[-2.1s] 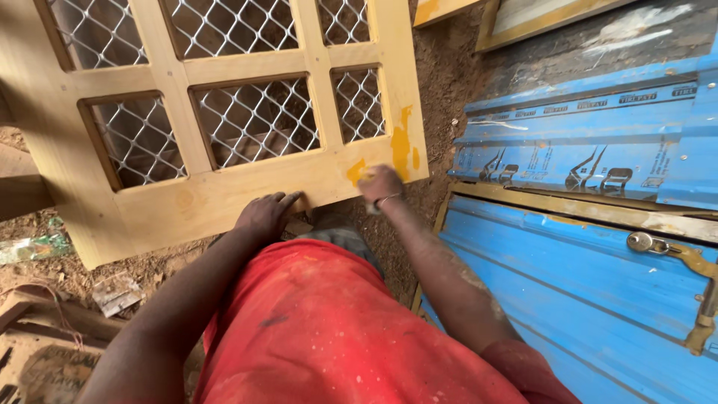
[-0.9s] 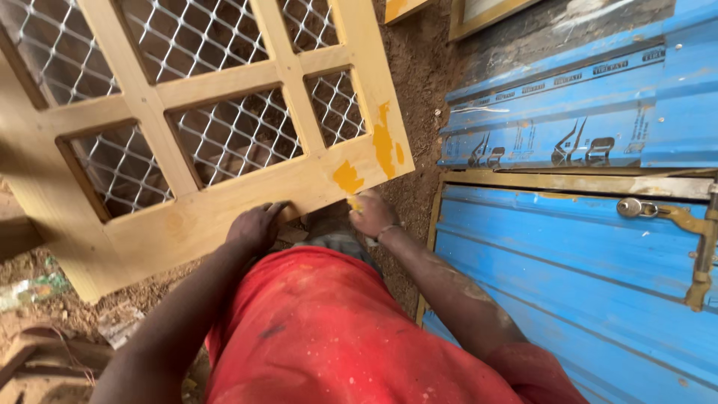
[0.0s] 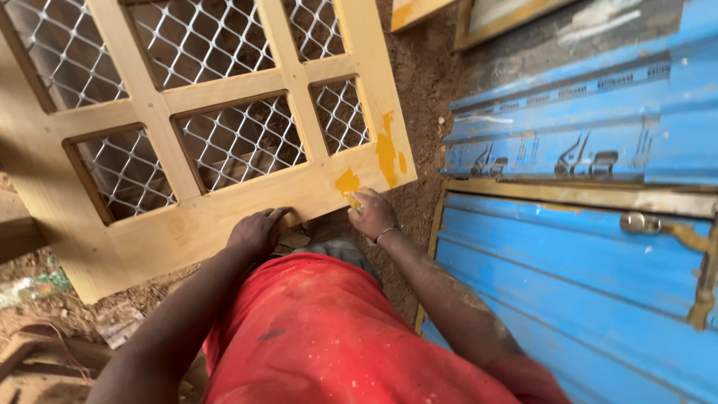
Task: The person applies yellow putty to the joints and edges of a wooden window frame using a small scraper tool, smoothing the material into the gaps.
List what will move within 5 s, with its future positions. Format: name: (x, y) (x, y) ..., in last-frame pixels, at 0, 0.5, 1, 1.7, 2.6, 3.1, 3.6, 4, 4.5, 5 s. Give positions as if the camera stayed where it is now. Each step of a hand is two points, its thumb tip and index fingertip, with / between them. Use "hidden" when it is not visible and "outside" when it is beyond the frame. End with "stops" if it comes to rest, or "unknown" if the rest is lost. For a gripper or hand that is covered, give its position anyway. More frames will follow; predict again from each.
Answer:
small flat putty scraper: (357, 208) (372, 195) (354, 210) (393, 188) (353, 210) (327, 233) (313, 256) (328, 256) (368, 260) (364, 237)
left hand: (277, 227)/(288, 205) (281, 222)/(288, 204) (285, 234)/(287, 221) (346, 244)/(345, 206) (310, 274)/(293, 246) (211, 277)/(200, 258) (214, 276)/(217, 260) (167, 272)/(159, 233) (230, 256)/(237, 225) (291, 231)/(295, 208)
right hand: (351, 208)/(354, 194) (365, 183)/(369, 181) (348, 198)/(345, 202) (389, 174)/(382, 168) (343, 199)/(332, 192) (330, 218)/(313, 211) (319, 241)/(312, 228) (331, 243)/(327, 229) (373, 249)/(368, 235) (367, 228)/(363, 212)

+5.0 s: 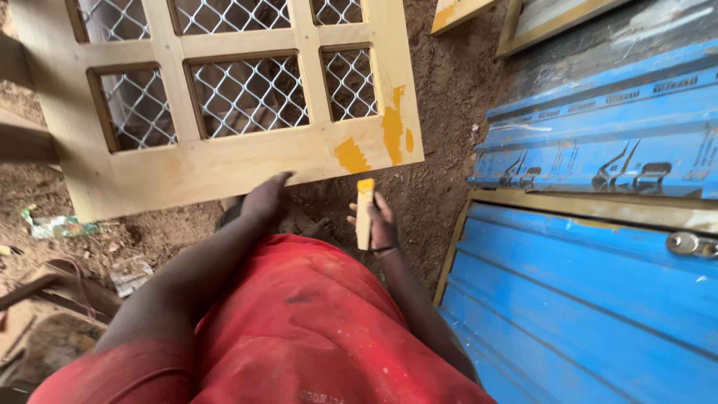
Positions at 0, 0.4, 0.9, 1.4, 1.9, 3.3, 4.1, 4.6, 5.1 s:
small flat putty scraper: (365, 214) (347, 168) (350, 174) (356, 163) (335, 165) (369, 163) (351, 166) (354, 180) (369, 180)
left hand: (288, 198)/(294, 176) (285, 192)/(295, 182) (290, 190)/(303, 181) (278, 184)/(291, 179) (290, 175)/(298, 173) (291, 189)/(301, 185) (293, 185)/(300, 183) (293, 200)/(301, 193) (286, 206)/(297, 198)
right hand: (367, 204)/(366, 188) (341, 185)/(346, 161) (336, 199)/(348, 176) (350, 165)/(361, 152) (332, 162)/(338, 156) (366, 159)/(374, 157) (348, 179)/(351, 157) (353, 191)/(354, 175) (366, 183)/(369, 170)

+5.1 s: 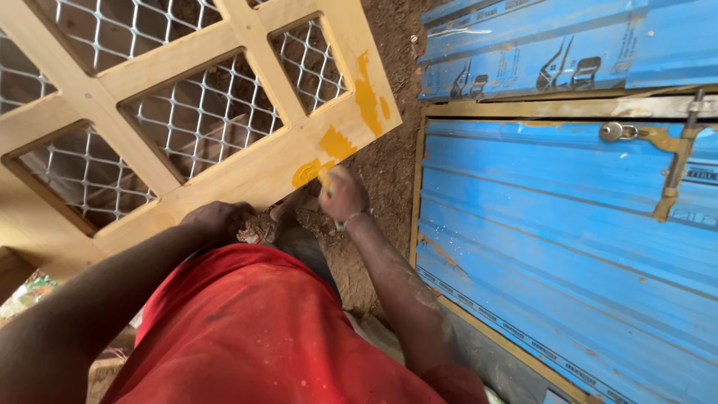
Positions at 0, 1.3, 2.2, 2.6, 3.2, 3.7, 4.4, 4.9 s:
small flat putty scraper: (328, 185) (325, 177) (329, 162) (302, 176) (323, 151) (332, 148) (341, 149) (308, 168)
left hand: (241, 225)/(253, 211) (243, 202)/(249, 192) (246, 200)/(250, 195) (241, 195)/(245, 190) (240, 191)/(243, 188) (247, 193)/(249, 191) (250, 194)/(254, 191) (251, 198)/(254, 194)
right hand: (324, 189)/(327, 173) (319, 182)/(323, 165) (324, 158)/(328, 149) (300, 181)/(301, 169) (321, 162)/(321, 148) (327, 147)/(330, 135) (335, 144)/(339, 140) (297, 158)/(305, 163)

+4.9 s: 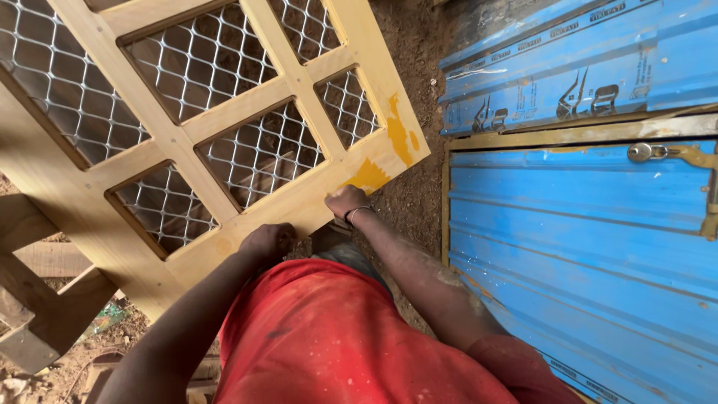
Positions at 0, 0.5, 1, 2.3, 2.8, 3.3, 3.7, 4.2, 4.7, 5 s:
small flat putty scraper: (338, 208) (362, 216) (391, 207) (346, 201) (349, 196) (348, 188) (363, 202) (347, 184) (353, 189) (352, 179)
left hand: (291, 242)/(292, 237) (278, 234)/(275, 226) (307, 232)/(298, 223) (315, 245)/(294, 236) stops
right hand: (328, 200)/(334, 203) (357, 204)/(351, 200) (388, 195)/(377, 185) (360, 203)/(338, 199) (362, 200)/(351, 194) (348, 194)/(341, 180) (366, 204)/(363, 195) (349, 190)/(344, 181) (368, 191)/(351, 188) (357, 184)/(348, 175)

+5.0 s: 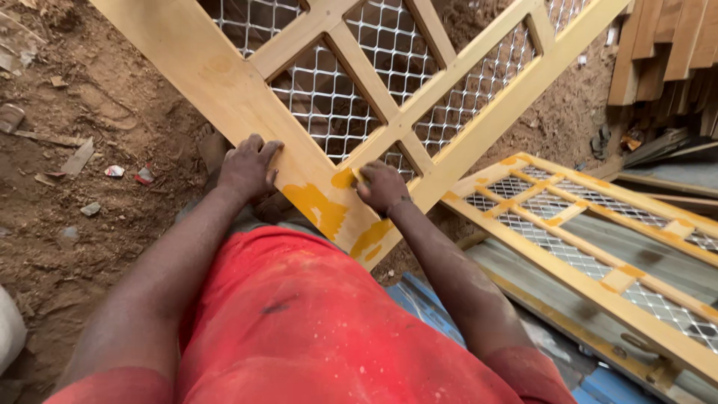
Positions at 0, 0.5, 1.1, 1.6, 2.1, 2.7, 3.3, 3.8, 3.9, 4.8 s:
small flat putty scraper: (360, 180) (354, 206) (322, 231) (337, 205) (352, 224) (330, 244) (307, 220) (321, 216) (318, 216) (330, 203)
left hand: (274, 171)/(279, 142) (275, 173)/(282, 158) (246, 161)/(270, 128) (125, 124)/(74, 108) (256, 213)/(256, 175) (267, 211)/(279, 172) (240, 136)/(283, 113) (241, 139)/(288, 127) (242, 140)/(288, 128) (245, 115)/(296, 108)
right hand: (359, 186)/(360, 175) (345, 207)/(348, 198) (312, 227)/(319, 216) (338, 205)/(340, 192) (355, 215)/(355, 202) (343, 232)/(335, 218) (296, 222)/(316, 211) (302, 216)/(327, 210) (300, 215)/(325, 210) (334, 204)/(344, 205)

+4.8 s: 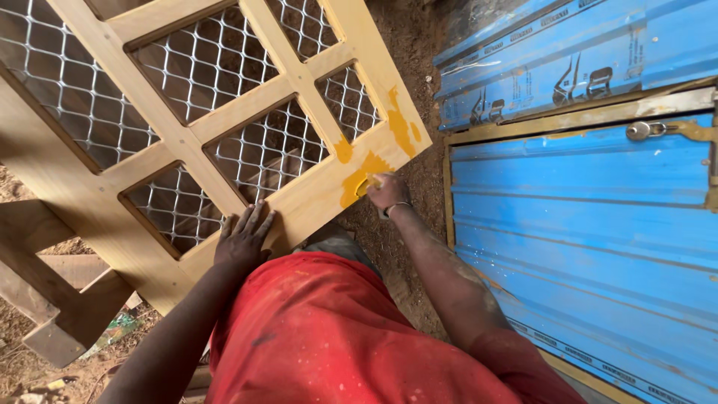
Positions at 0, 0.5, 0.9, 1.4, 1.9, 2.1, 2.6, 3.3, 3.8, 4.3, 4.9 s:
small flat putty scraper: (368, 187) (359, 201) (367, 198) (363, 196) (354, 202) (353, 205) (363, 209) (350, 210) (377, 196) (353, 223) (363, 201)
left hand: (270, 256)/(273, 211) (269, 256)/(271, 211) (268, 252)/(268, 207) (267, 254)/(267, 211) (267, 256)/(267, 213) (265, 256)/(267, 213) (267, 256)/(269, 214) (267, 257)/(267, 216) (272, 258)/(271, 215) (267, 252)/(268, 212) (284, 271)/(251, 242)
right hand: (370, 186)/(376, 174) (356, 203)/(356, 192) (367, 202)/(368, 194) (358, 197)/(360, 192) (354, 212)/(353, 193) (353, 214)/(352, 196) (366, 218)/(361, 202) (346, 210)/(350, 201) (370, 197)/(376, 188) (355, 226)/(352, 216) (361, 210)/(355, 196)

